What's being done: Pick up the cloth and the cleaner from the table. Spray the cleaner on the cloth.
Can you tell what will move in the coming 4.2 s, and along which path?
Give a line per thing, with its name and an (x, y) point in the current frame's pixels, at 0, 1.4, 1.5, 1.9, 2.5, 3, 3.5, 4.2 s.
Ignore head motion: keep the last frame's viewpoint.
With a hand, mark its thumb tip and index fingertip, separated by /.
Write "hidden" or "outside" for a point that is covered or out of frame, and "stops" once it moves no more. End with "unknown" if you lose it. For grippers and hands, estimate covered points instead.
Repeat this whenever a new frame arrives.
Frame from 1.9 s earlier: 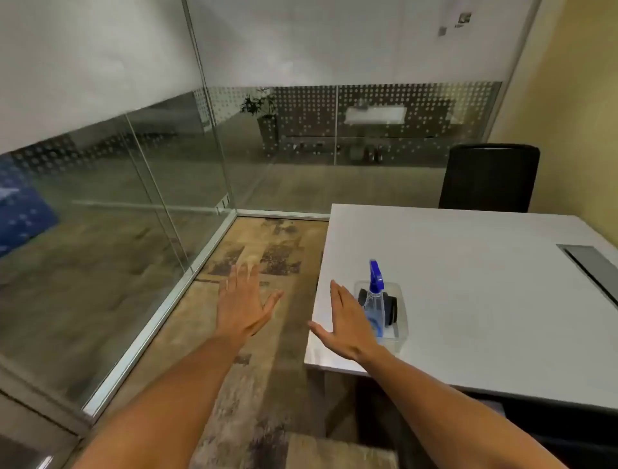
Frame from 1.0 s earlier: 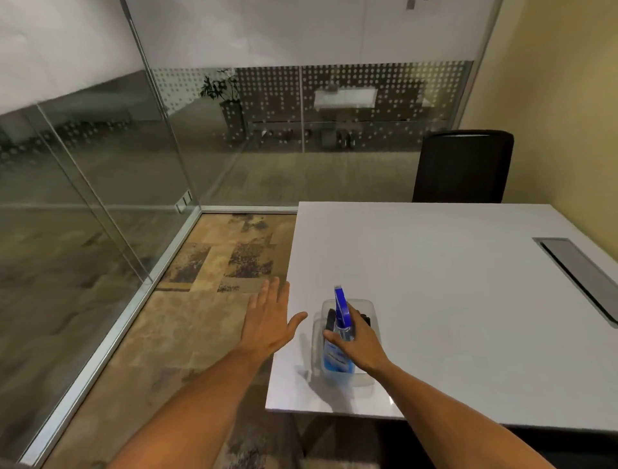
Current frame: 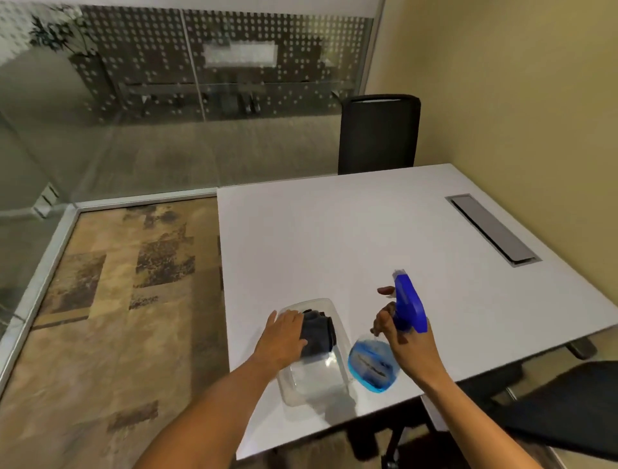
spray bottle with blue trigger: (389, 337) (445, 370) (443, 368) (438, 360) (427, 384) (416, 384) (407, 374) (415, 359)
dark gray and green cloth: (315, 334) (321, 331) (316, 327) (292, 314) (299, 306) (299, 305) (296, 298) (297, 294)
left hand: (303, 338)/(301, 315) (314, 339)/(317, 332) (313, 332)/(311, 323) (292, 321)/(293, 311) (297, 317)/(294, 304) (292, 310)/(292, 301) (285, 305)/(289, 295) (285, 302)/(287, 290)
right hand: (377, 307)/(379, 290) (426, 343)/(423, 324) (424, 341)/(422, 323) (412, 330)/(412, 313) (384, 342)/(389, 357) (369, 335)/(376, 354) (357, 330)/(366, 345) (368, 311)/(379, 329)

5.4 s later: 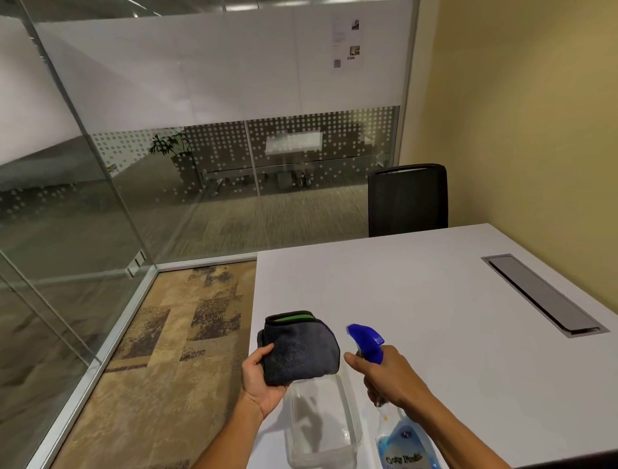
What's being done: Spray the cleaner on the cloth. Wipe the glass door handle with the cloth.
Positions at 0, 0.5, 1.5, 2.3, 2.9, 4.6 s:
spray bottle with blue trigger: (389, 408) (379, 426) (324, 415) (324, 422) outside hidden
dark gray and green cloth: (299, 348) (300, 347) (228, 376) (219, 395) outside hidden
left hand: (278, 349)/(287, 340) (282, 348)/(293, 341) (202, 383)/(210, 367) (189, 406)/(202, 387) outside unknown
right hand: (346, 357)/(360, 374) (329, 385)/(337, 384) (303, 412)/(306, 394) (318, 431)/(342, 365) outside/(155, 449) unknown

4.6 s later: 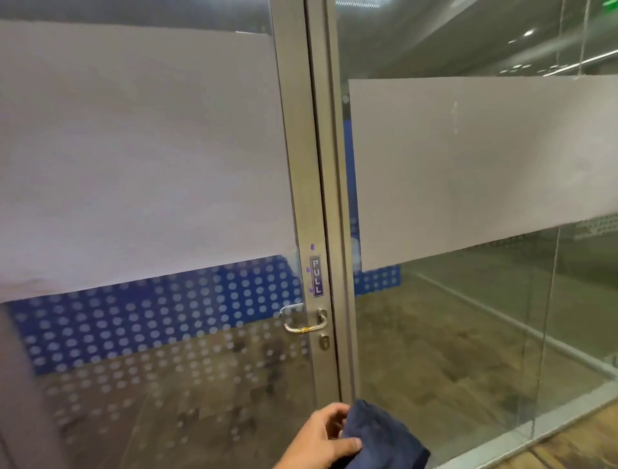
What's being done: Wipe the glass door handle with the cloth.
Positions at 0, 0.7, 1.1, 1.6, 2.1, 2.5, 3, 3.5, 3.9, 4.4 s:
dark gray and green cloth: hidden hidden (336, 289) (326, 251) (322, 270) (325, 290) (327, 317) (322, 332) (333, 305) (307, 248)

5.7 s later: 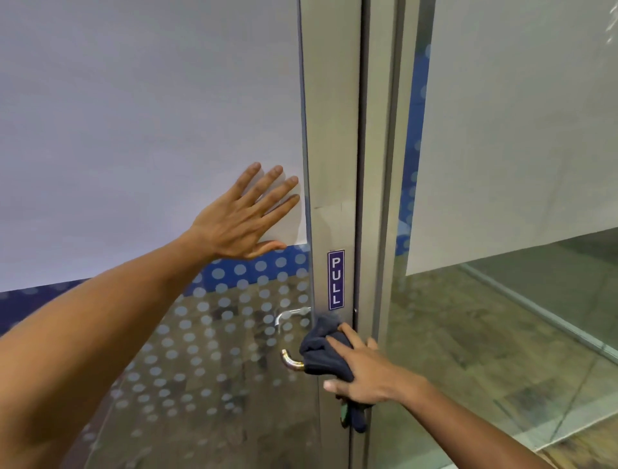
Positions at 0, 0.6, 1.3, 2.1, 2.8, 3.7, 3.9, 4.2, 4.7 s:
dark gray and green cloth: (333, 360) (337, 367) (306, 368) (295, 367) (354, 381) (282, 374) (265, 437) (333, 368) (359, 338)
right hand: (325, 390)/(324, 333) (365, 374)/(331, 335) (325, 380)/(327, 362) (293, 392)/(287, 350) (363, 376)/(363, 365) (291, 356)/(300, 369) (260, 404)/(271, 395) (328, 345)/(345, 313) (322, 333)/(325, 331)

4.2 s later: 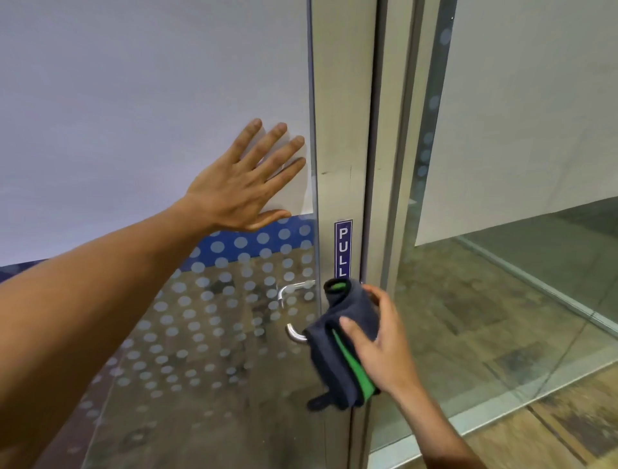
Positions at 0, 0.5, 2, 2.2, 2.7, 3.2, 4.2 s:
dark gray and green cloth: (344, 342) (367, 311) (314, 400) (317, 380) (362, 340) (353, 333) (382, 357)
right hand: (338, 320)/(356, 286) (329, 306)/(331, 305) (303, 392)/(300, 368) (322, 362)/(329, 341) (364, 352)/(370, 311) (343, 318)/(338, 301) (366, 336)/(348, 318)

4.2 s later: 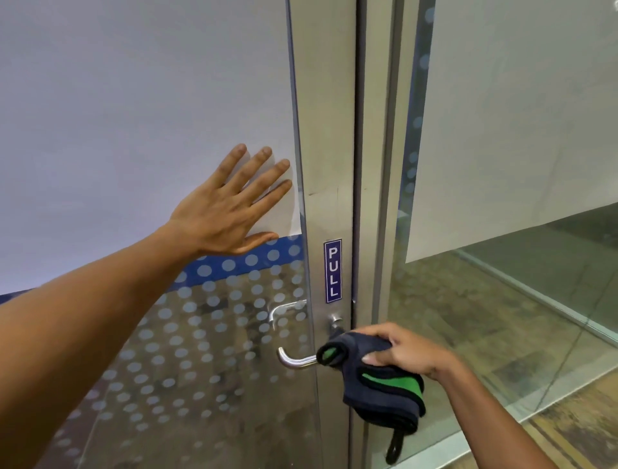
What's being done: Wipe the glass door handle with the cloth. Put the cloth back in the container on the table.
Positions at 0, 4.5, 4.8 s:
dark gray and green cloth: (376, 381) outside outside
left hand: (281, 234)/(289, 170) outside outside
right hand: (359, 359)/(340, 340) outside unknown

